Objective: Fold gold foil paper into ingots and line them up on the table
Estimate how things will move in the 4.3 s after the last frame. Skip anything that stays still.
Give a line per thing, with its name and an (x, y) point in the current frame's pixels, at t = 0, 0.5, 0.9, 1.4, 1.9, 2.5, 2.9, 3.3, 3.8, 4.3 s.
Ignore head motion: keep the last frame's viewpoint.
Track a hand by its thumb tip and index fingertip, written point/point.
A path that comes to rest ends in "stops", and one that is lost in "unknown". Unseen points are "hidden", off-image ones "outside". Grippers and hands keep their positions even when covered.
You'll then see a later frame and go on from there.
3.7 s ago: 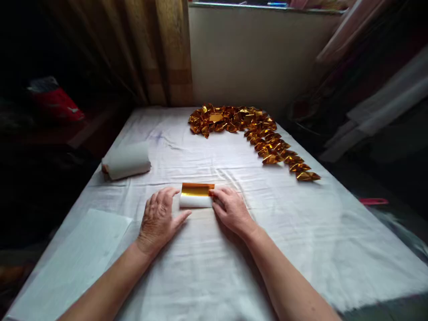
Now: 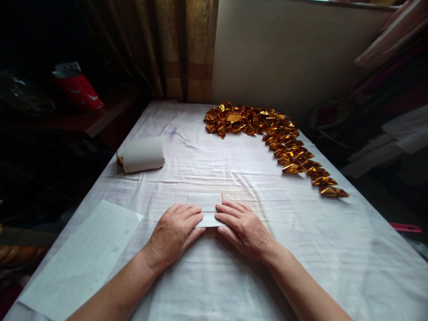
gold foil paper sheet with white backing: (206, 210) (206, 207) (208, 206) (207, 205) (205, 206) (206, 206) (206, 207) (205, 204) (205, 203) (212, 187)
left hand: (203, 226)/(206, 220) (198, 209)/(200, 206) (200, 213)/(202, 211) (203, 223)/(206, 210) (208, 232)/(208, 213) (202, 244)/(205, 217) (193, 245)/(197, 218) (196, 244)/(198, 217) (198, 235)/(200, 214) (208, 210)/(212, 197)
right hand: (219, 227)/(213, 220) (217, 208)/(217, 211) (216, 205)/(218, 208) (216, 205)/(218, 208) (214, 208)/(217, 207) (220, 210)/(216, 207) (220, 209)/(216, 206) (202, 233)/(196, 211) (219, 223)/(216, 202) (217, 195)/(212, 192)

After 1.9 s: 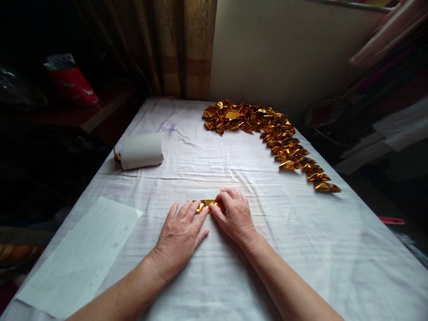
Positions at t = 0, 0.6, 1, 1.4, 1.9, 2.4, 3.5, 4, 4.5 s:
gold foil paper sheet with white backing: (205, 202) (205, 201) (205, 203) (204, 199) (204, 198) (211, 183) stops
left hand: (207, 227)/(208, 208) (202, 238)/(204, 212) (192, 239)/(196, 213) (196, 238)/(197, 212) (197, 229)/(199, 209) (207, 206)/(211, 193) (203, 193)/(204, 191) (201, 190)/(201, 192) (202, 190)/(200, 193)
right hand: (213, 203)/(216, 203) (219, 205)/(215, 203) (219, 205)/(215, 202) (201, 228)/(195, 206) (218, 218)/(214, 198) (216, 190)/(210, 188) (209, 190)/(208, 191) (210, 190)/(208, 192) (211, 188)/(212, 190)

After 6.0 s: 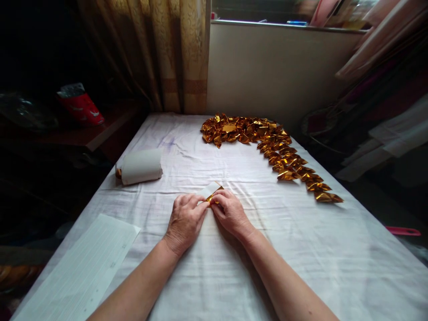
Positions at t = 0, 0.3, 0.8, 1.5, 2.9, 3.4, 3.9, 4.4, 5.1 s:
gold foil paper sheet with white backing: (211, 194) (213, 195) (212, 197) (207, 211) (207, 210) (206, 210) (205, 212) (207, 212) (208, 208)
left hand: (204, 208)/(210, 204) (210, 208)/(212, 203) (206, 205)/(206, 206) (206, 218)/(199, 214) (208, 218)/(201, 214) (208, 217)/(200, 214) (195, 218)/(199, 211) (199, 217)/(199, 216) (196, 209)/(197, 206)
right hand: (212, 204)/(209, 205) (225, 204)/(214, 199) (224, 200)/(217, 197) (217, 223)/(212, 222) (218, 214)/(216, 215) (218, 220)/(211, 217) (210, 226)/(210, 219) (213, 220)/(214, 220) (217, 208)/(219, 209)

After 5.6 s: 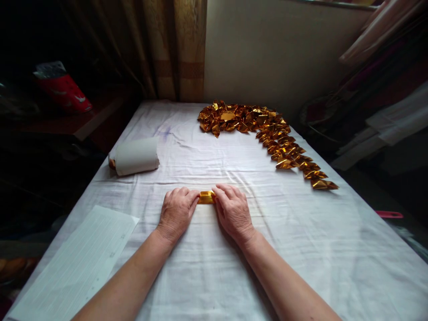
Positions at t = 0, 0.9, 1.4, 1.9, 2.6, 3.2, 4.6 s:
gold foil paper sheet with white backing: (207, 197) (208, 197) (207, 197) (207, 203) (217, 208) (217, 210) (211, 205)
left hand: (197, 198)/(198, 196) (203, 207)/(205, 197) (203, 224)/(203, 201) (198, 217)/(199, 206) (210, 207)/(214, 205) (209, 206)/(208, 209) (210, 229)/(215, 220)
right hand: (215, 199)/(210, 191) (212, 214)/(212, 194) (212, 214)/(213, 195) (218, 217)/(215, 200) (223, 217)/(220, 202) (227, 218)/(216, 207) (219, 215)/(217, 217)

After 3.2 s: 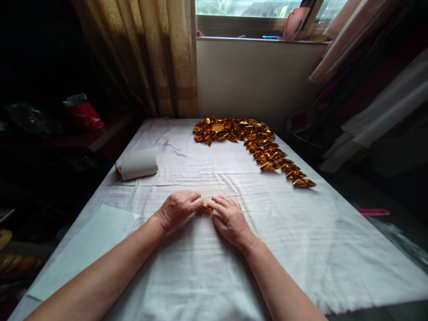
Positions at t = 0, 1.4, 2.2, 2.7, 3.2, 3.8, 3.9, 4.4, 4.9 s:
gold foil paper sheet with white backing: (207, 206) (201, 201) (203, 201) (203, 201) (206, 197) stops
left hand: (199, 202)/(198, 205) (199, 220)/(204, 214) (199, 225)/(205, 217) (200, 223)/(205, 217) (197, 208)/(194, 207) (195, 199)/(194, 200) (198, 202)/(196, 200) (204, 206)/(198, 196) (208, 206)/(198, 196)
right hand: (216, 214)/(206, 204) (208, 210)/(206, 213) (206, 208)/(208, 212) (213, 204)/(209, 207) (224, 204)/(213, 191) (214, 203)/(210, 204) (213, 204)/(208, 203) (212, 202)/(212, 204) (212, 200)/(212, 203)

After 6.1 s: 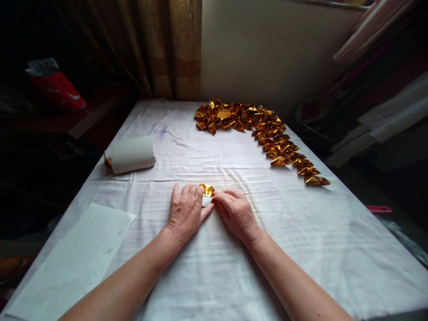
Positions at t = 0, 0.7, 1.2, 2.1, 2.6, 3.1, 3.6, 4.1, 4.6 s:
left hand: (211, 203)/(203, 193) (195, 199)/(193, 188) (195, 197)/(198, 197) (195, 197)/(197, 195) (195, 197)/(197, 197) (187, 195)/(190, 195) (210, 213)/(209, 192) (200, 212)/(200, 194) (198, 209)/(201, 195)
right hand: (219, 201)/(211, 198) (213, 209)/(209, 201) (216, 202)/(210, 200) (220, 196)/(218, 198) (200, 216)/(200, 193) (214, 215)/(214, 194) (213, 215)/(214, 193) (212, 209)/(216, 188) (214, 213)/(214, 194)

